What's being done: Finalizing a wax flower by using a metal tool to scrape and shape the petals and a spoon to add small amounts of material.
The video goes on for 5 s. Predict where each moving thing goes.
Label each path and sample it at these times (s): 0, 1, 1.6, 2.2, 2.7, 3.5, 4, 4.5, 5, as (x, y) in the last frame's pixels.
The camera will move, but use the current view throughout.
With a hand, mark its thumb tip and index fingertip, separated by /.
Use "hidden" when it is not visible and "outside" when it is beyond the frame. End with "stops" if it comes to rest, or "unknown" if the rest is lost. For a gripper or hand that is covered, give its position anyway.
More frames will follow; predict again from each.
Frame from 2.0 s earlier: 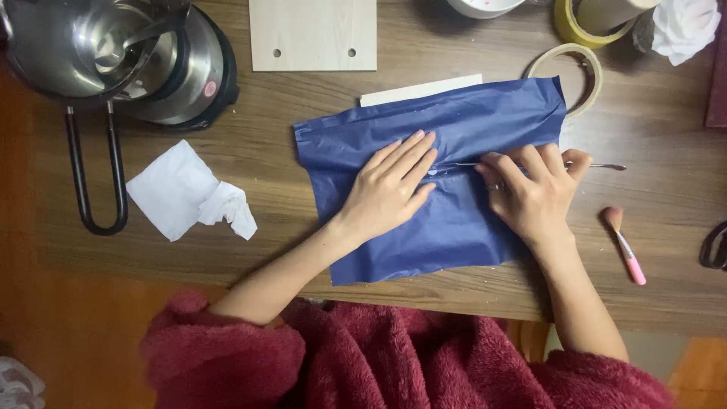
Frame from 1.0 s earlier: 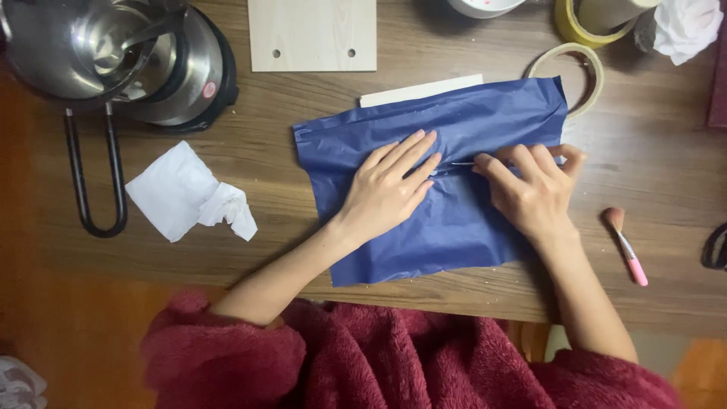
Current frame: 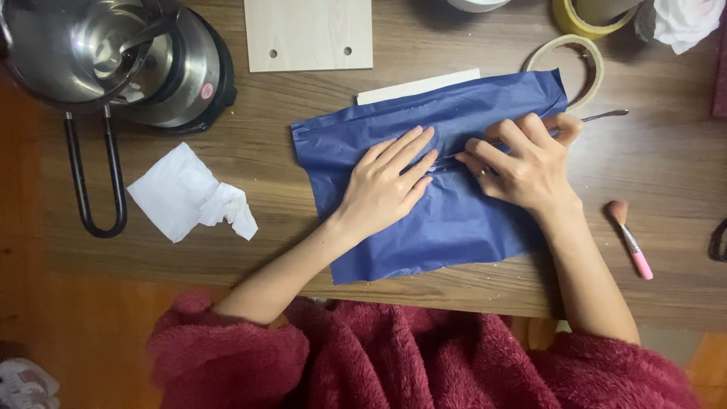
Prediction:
thin metal sculpting tool: (527, 137) (526, 135) (525, 136) (521, 139) (515, 139) stops
left hand: (430, 175)/(438, 154) (430, 175)/(438, 154) (430, 175)/(437, 154) (430, 175)/(437, 154) (430, 175)/(437, 154) (430, 175)/(436, 150) (431, 176)/(437, 150) (430, 176)/(434, 167) (431, 173)/(423, 174)
right hand: (462, 146)/(476, 150) (460, 147)/(474, 148) (459, 150)/(472, 151) (458, 148)/(469, 153) (455, 154)/(467, 154) (454, 152)/(465, 156) (455, 155)/(467, 156) (455, 161)/(470, 159) (459, 164)/(472, 159)

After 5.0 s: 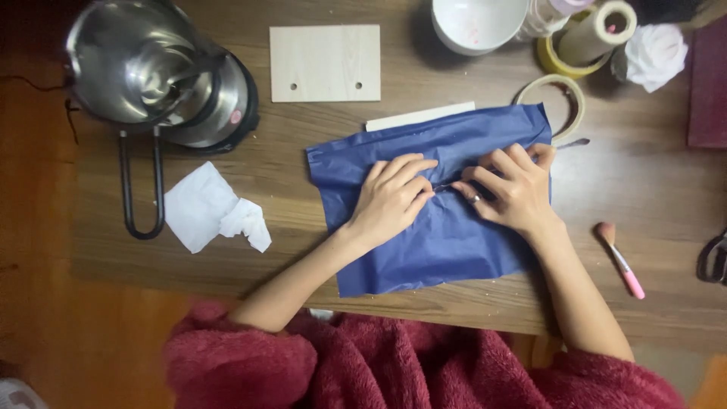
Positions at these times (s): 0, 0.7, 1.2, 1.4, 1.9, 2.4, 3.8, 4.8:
thin metal sculpting tool: (509, 166) (545, 164) (569, 169) (549, 156) (441, 169) (409, 153) (416, 150) (397, 128)
long metal spoon: (189, 72) (189, 72) (189, 72) (189, 72) (189, 72) (189, 72) (202, 49) (534, 174)
left hand: (431, 191)/(424, 193) (114, 174)/(135, 174) (88, 54)/(81, 68) (49, 45)/(60, 51) (381, 197)/(383, 188) (382, 190)/(383, 194) (381, 180)/(383, 184) (349, 168)/(373, 172)
right hand: (457, 183)/(469, 179) (486, 172)/(508, 177) (509, 162)/(522, 169) (528, 164)/(511, 153) (421, 190)/(398, 190) (225, 99)/(244, 54) (236, 13)/(223, 24) (602, 179)/(588, 177)

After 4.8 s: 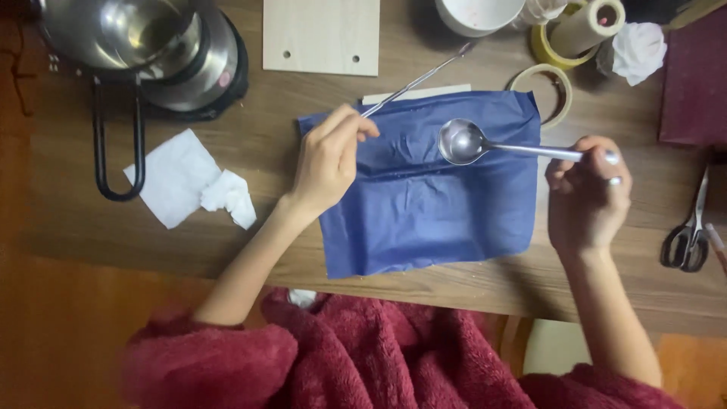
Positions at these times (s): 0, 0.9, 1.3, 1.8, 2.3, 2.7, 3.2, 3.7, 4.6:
thin metal sculpting tool: (400, 91) (417, 76) (420, 79) stops
long metal spoon: (528, 149) (487, 155) (487, 158) (485, 158) (486, 158) (485, 159) (485, 159) (484, 161) (480, 162)
left hand: (348, 132)/(372, 137) (352, 117)/(372, 134) stops
right hand: (595, 152)/(580, 151) (540, 154)/(525, 154) (539, 155)/(524, 155) (538, 155)/(525, 156) (540, 158)/(526, 158) (539, 160)/(525, 158) (539, 160)/(526, 159) (539, 161)/(525, 159) (532, 161)/(519, 162)

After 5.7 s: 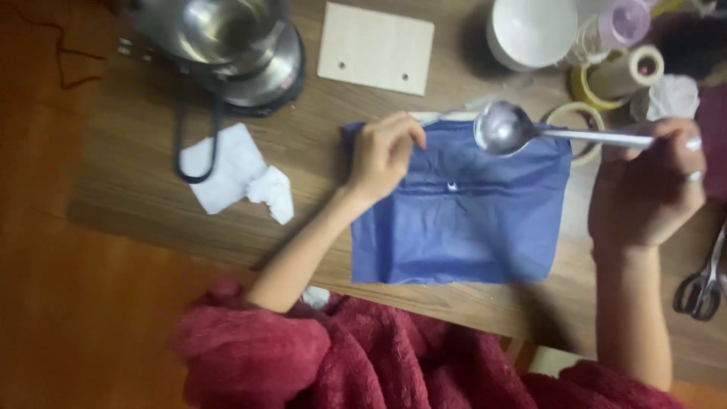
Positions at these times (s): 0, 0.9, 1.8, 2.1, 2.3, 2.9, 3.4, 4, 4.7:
thin metal sculpting tool: (445, 114) (468, 136) (552, 190) (551, 192) (545, 195) (615, 202) (561, 179) (539, 191) (531, 192)
long metal spoon: (579, 135) (274, 13) (245, 30) (245, 30) (245, 30) hidden hidden hidden hidden
left hand: (404, 138)/(420, 149) (415, 160)/(416, 163) (459, 198)/(476, 155) (454, 222)/(465, 143) (455, 214)/(465, 148) (453, 210)/(465, 153) stops
right hand: (680, 145)/(660, 140) outside (573, 184)/(552, 187) (572, 189)/(554, 196) (561, 191)/(546, 198) (662, 187)/(654, 178) (562, 176)/(556, 183) (529, 182)/(508, 188) (503, 187)/(491, 188)

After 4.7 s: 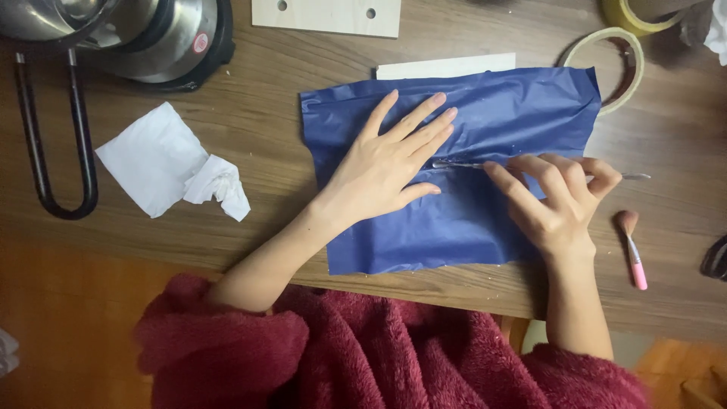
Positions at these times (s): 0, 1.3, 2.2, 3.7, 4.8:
thin metal sculpting tool: (541, 169) (576, 163) (561, 165) (536, 171) (565, 165)
right hand: (504, 163)/(489, 164) (543, 157)/(518, 161) (527, 160)/(501, 158) (494, 160)/(496, 170) (517, 147)/(521, 163)

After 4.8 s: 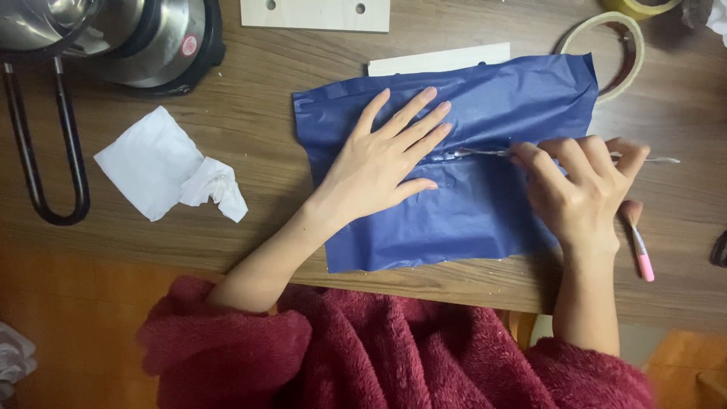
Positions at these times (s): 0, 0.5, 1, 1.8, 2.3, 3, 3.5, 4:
thin metal sculpting tool: (563, 156) (542, 155) (560, 155) (555, 151) (562, 153) stops
right hand: (514, 138)/(519, 155) (517, 142)/(500, 151) (528, 137)/(523, 151) (527, 138)/(514, 152) (528, 140)/(520, 152) (533, 139)/(520, 151) (525, 139)/(517, 151) (527, 142)/(519, 153)

